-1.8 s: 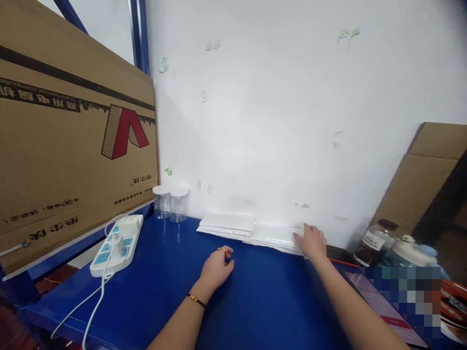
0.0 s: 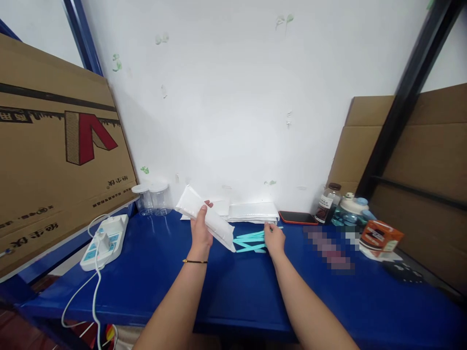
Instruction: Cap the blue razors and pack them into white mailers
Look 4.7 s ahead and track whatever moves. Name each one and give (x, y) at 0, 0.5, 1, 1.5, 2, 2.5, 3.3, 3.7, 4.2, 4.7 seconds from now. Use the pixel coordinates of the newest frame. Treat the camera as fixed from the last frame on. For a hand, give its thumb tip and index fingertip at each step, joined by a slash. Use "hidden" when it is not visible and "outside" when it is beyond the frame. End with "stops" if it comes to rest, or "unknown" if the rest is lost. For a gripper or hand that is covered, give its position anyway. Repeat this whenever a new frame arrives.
white mailer: (206, 218) (188, 224) (177, 233) stops
left hand: (205, 206)/(207, 202) (173, 218)/(175, 213) (185, 224)/(169, 213) (206, 224)/(201, 217) (248, 228)/(245, 233) (242, 233)/(242, 228) (240, 231)/(238, 232) (251, 243)/(247, 239) (242, 233)/(241, 228) (240, 231)/(239, 233)
right hand: (266, 222)/(263, 231) (262, 227)/(261, 229) (267, 228)/(264, 225) (272, 227)/(267, 221) (267, 218)/(263, 221) (265, 228)/(263, 229) (267, 232)/(271, 235) (260, 242)/(263, 241) (267, 237)/(271, 236) (270, 239)/(275, 238)

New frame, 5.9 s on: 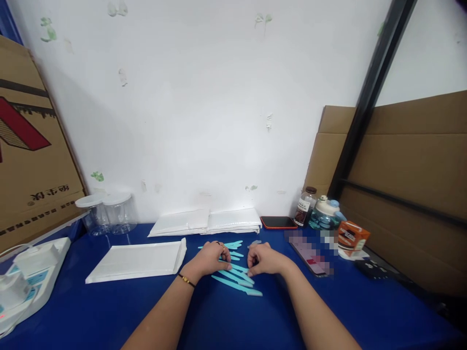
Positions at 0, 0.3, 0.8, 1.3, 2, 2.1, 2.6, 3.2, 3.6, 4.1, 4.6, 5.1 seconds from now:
blue razor: (236, 286) (236, 286) (236, 286) (236, 286) (236, 286) (236, 286) (235, 277) (216, 257) hidden hidden hidden hidden
blue razor: hidden hidden hidden hidden hidden hidden hidden hidden hidden (220, 249) (227, 254) (228, 283)
clear razor cap: hidden hidden hidden hidden hidden hidden hidden hidden hidden (250, 244) (241, 251) hidden
left hand: (231, 270)/(229, 264) (228, 262)/(225, 261) (230, 271)/(228, 263) (220, 255)/(218, 251) (221, 258)/(218, 255) (221, 257)/(219, 249) (234, 281)/(231, 278) (215, 252)/(212, 253) (224, 254)/(220, 255) (225, 248)/(223, 259) (231, 257)/(230, 265) (213, 265)/(213, 257)
right hand: (249, 279)/(252, 272) (249, 268)/(253, 264) (244, 279)/(248, 273) (256, 255)/(258, 252) (255, 252)/(258, 253) (257, 249)/(259, 247) (249, 285)/(251, 284) (266, 247)/(267, 249) (267, 268)/(262, 266) (253, 238)/(254, 238) (245, 251)/(248, 250) (252, 274)/(248, 269)

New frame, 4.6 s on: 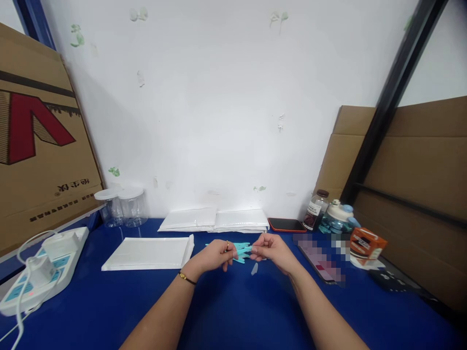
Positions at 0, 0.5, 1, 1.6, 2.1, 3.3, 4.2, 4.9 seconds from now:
blue razor: (233, 252) (234, 285) stops
blue razor: hidden hidden (229, 266) (229, 265) (233, 268) (233, 268) (237, 285) (239, 281)
clear razor cap: (255, 268) (253, 271) (250, 266) (251, 266) (248, 269) (249, 268) (255, 284) hidden
left hand: (238, 255)/(237, 263) (220, 262)/(220, 254) (223, 269)/(222, 266) (222, 271)/(222, 267) (227, 270)/(226, 269) (226, 273)/(228, 269) (228, 285)/(227, 285) (231, 275)/(231, 270)
right hand: (252, 250)/(255, 249) (258, 274)/(255, 268) (260, 264)/(257, 268) (261, 267)/(257, 270) (254, 274)/(253, 270) (255, 275)/(255, 270) (262, 285)/(261, 283) (263, 278)/(263, 278)

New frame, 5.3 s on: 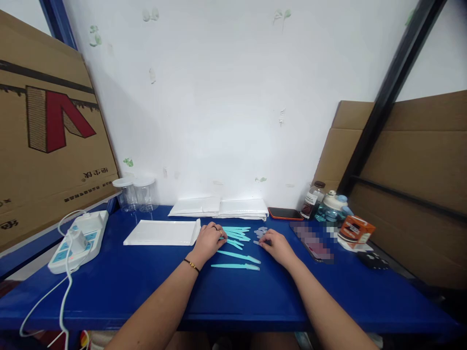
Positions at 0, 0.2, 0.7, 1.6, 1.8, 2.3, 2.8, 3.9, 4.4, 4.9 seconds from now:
blue razor: (227, 241) (227, 246) (233, 244) (236, 251) stops
clear razor cap: (257, 243) (258, 249) (252, 247) (249, 250) (249, 252) (249, 252) (249, 252) hidden hidden hidden
left hand: (226, 242)/(227, 242) (225, 246)/(224, 246) (229, 244)/(229, 245) (231, 252)/(232, 254) (231, 252)/(232, 254) (231, 253)/(231, 255) (231, 252)/(231, 254) (228, 246)/(227, 247) (230, 247)/(229, 247) (230, 241)/(231, 236)
right hand: (262, 244)/(259, 246) (265, 250)/(263, 251) (260, 249)/(258, 248) (255, 252)/(253, 251) (255, 253)/(253, 253) (255, 253)/(253, 253) (255, 253)/(253, 253) (261, 242)/(259, 246) (255, 247)/(256, 251) (269, 233)/(266, 234)

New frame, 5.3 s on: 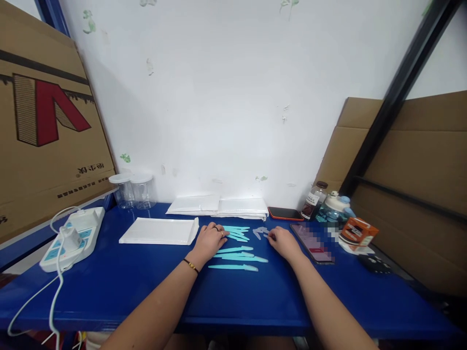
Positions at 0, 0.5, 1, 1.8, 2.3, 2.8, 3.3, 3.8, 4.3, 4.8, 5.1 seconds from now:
clear razor cap: (267, 235) (250, 244) hidden hidden hidden hidden hidden hidden hidden hidden hidden
clear razor cap: hidden hidden (257, 233) (250, 239) (246, 241) hidden hidden hidden hidden hidden hidden
clear razor cap: hidden hidden hidden hidden hidden (258, 229) (248, 236) hidden hidden hidden hidden
clear razor cap: hidden hidden hidden hidden hidden hidden hidden (260, 226) (255, 234) (247, 238) hidden
left hand: (227, 239)/(230, 236) (228, 241)/(229, 247) (227, 237)/(230, 235) (227, 236)/(226, 237) (229, 238)/(228, 240) (226, 233)/(227, 232) (226, 236)/(225, 237) (229, 234)/(230, 229) (226, 232)/(225, 238) (228, 233)/(229, 237) (223, 231)/(227, 228)
right hand: (269, 237)/(269, 240) (255, 243)/(253, 246) (259, 232)/(259, 235) (254, 238)/(254, 242) (253, 241)/(250, 245) (262, 229)/(259, 230) (253, 236)/(251, 239) (263, 227)/(260, 228) (260, 234)/(259, 238) (252, 234)/(249, 237) (263, 229)/(259, 229)

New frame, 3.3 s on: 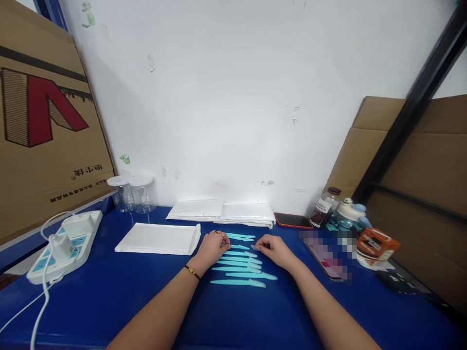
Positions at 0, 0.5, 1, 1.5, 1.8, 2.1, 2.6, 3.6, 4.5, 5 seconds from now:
blue razor: hidden (237, 239) (237, 244) (239, 248) (238, 247) (238, 247) (238, 247) hidden hidden hidden
clear razor cap: hidden (267, 236) (262, 245) (253, 249) hidden hidden hidden hidden hidden hidden
left hand: (230, 246)/(229, 247) (233, 243)/(235, 238) (230, 242)/(229, 248) (233, 242)/(233, 247) (227, 240)/(230, 237) (226, 239)/(227, 244) (226, 239)/(227, 244) (242, 273)/(245, 252) (256, 250)/(256, 233) (264, 276)/(268, 261)
right hand: (259, 247)/(257, 250) (271, 236)/(267, 238) (267, 244)/(265, 248) (259, 244)/(255, 248) (270, 239)/(266, 238) (270, 242)/(260, 238) (269, 245)/(263, 246) (272, 237)/(269, 235) (245, 231)/(239, 223) (237, 265)/(237, 247)

